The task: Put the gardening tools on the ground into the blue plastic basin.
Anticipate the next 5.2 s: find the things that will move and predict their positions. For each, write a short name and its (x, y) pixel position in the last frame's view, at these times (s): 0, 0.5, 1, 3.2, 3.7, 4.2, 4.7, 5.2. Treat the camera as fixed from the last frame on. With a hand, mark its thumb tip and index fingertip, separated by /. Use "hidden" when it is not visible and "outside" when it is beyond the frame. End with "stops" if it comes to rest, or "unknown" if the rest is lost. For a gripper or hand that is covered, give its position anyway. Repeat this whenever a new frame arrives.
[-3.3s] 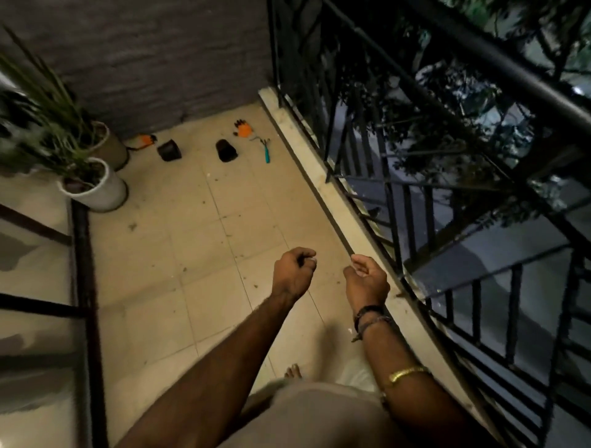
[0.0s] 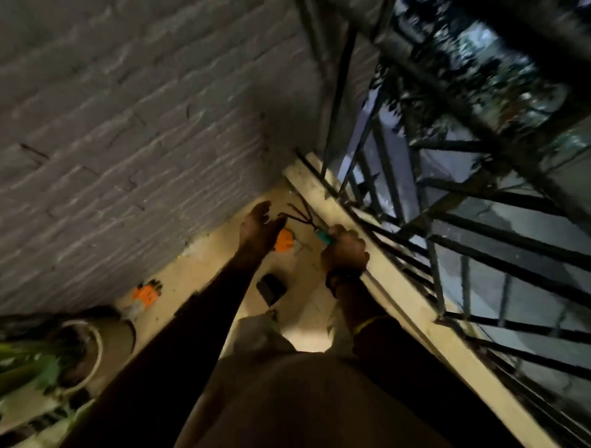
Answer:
hand cultivator with teal handle: (315, 228) (394, 350) outside hidden hidden outside hidden hidden
left hand: (288, 215)/(272, 204) (353, 297)/(364, 291) outside outside unknown
right hand: (331, 242)/(333, 233) (399, 370)/(409, 345) outside unknown

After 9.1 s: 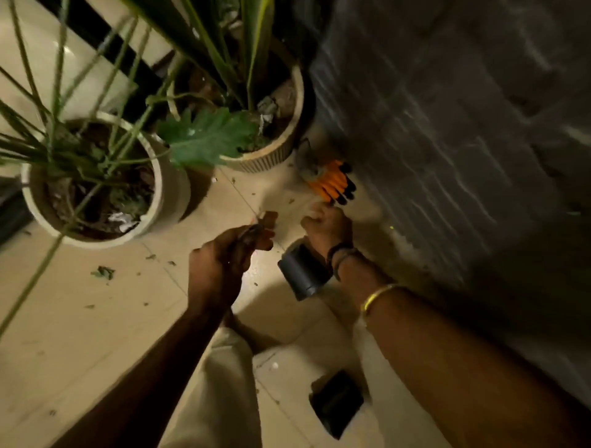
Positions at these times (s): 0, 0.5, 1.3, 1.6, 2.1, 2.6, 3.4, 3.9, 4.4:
orange and grey gardening glove: (260, 230) (264, 217) hidden hidden hidden hidden hidden hidden hidden
left hand: (252, 232)/(267, 233) (261, 224)/(272, 225) unknown
right hand: (304, 220)/(307, 211) (291, 177)/(293, 161) unknown

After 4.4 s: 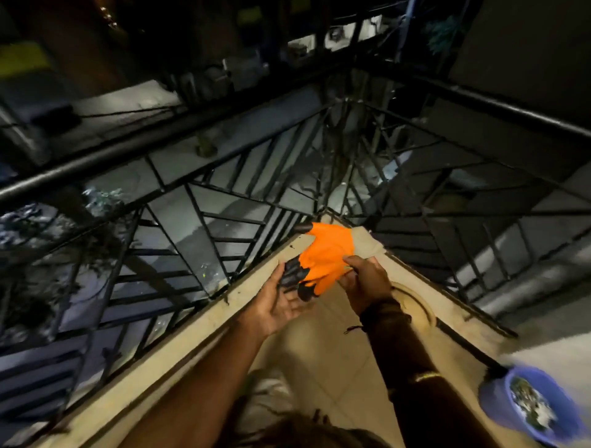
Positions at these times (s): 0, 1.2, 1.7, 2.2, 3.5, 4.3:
orange and grey gardening glove: (321, 266) hidden (294, 279) (294, 279) hidden hidden
orange and grey gardening glove: (331, 249) hidden (293, 269) (293, 269) hidden hidden

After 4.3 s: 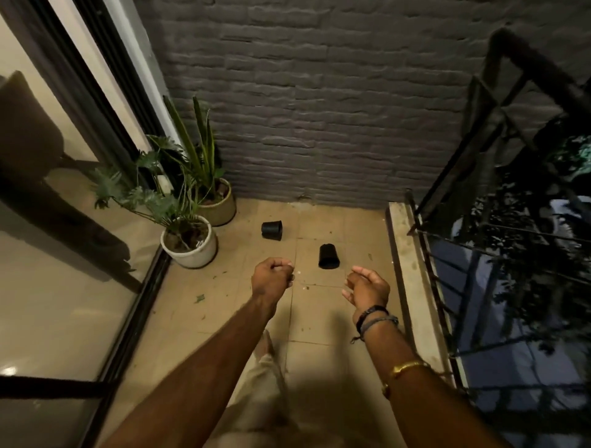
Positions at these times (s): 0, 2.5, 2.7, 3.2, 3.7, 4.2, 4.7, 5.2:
small black plastic pot: (329, 257) (314, 241) (313, 242) (327, 211) (362, 199) (365, 242) (342, 367) outside
small black plastic pot: (272, 230) (282, 221) (281, 219) (304, 188) (334, 122) (343, 143) (351, 236) (403, 412)
left hand: (288, 270)/(291, 268) (264, 261)/(262, 255) (261, 251)/(258, 246) (282, 214)/(278, 213) (326, 151)/(326, 151) (342, 167)/(344, 170) (356, 257)/(361, 258) (406, 406)/(408, 403)
right hand: (350, 276)/(351, 269) (308, 233)/(308, 235) (310, 232)/(311, 233) (331, 202)/(339, 203) (357, 188)/(363, 192) (342, 220)/(346, 227) (310, 341)/(311, 353) outside

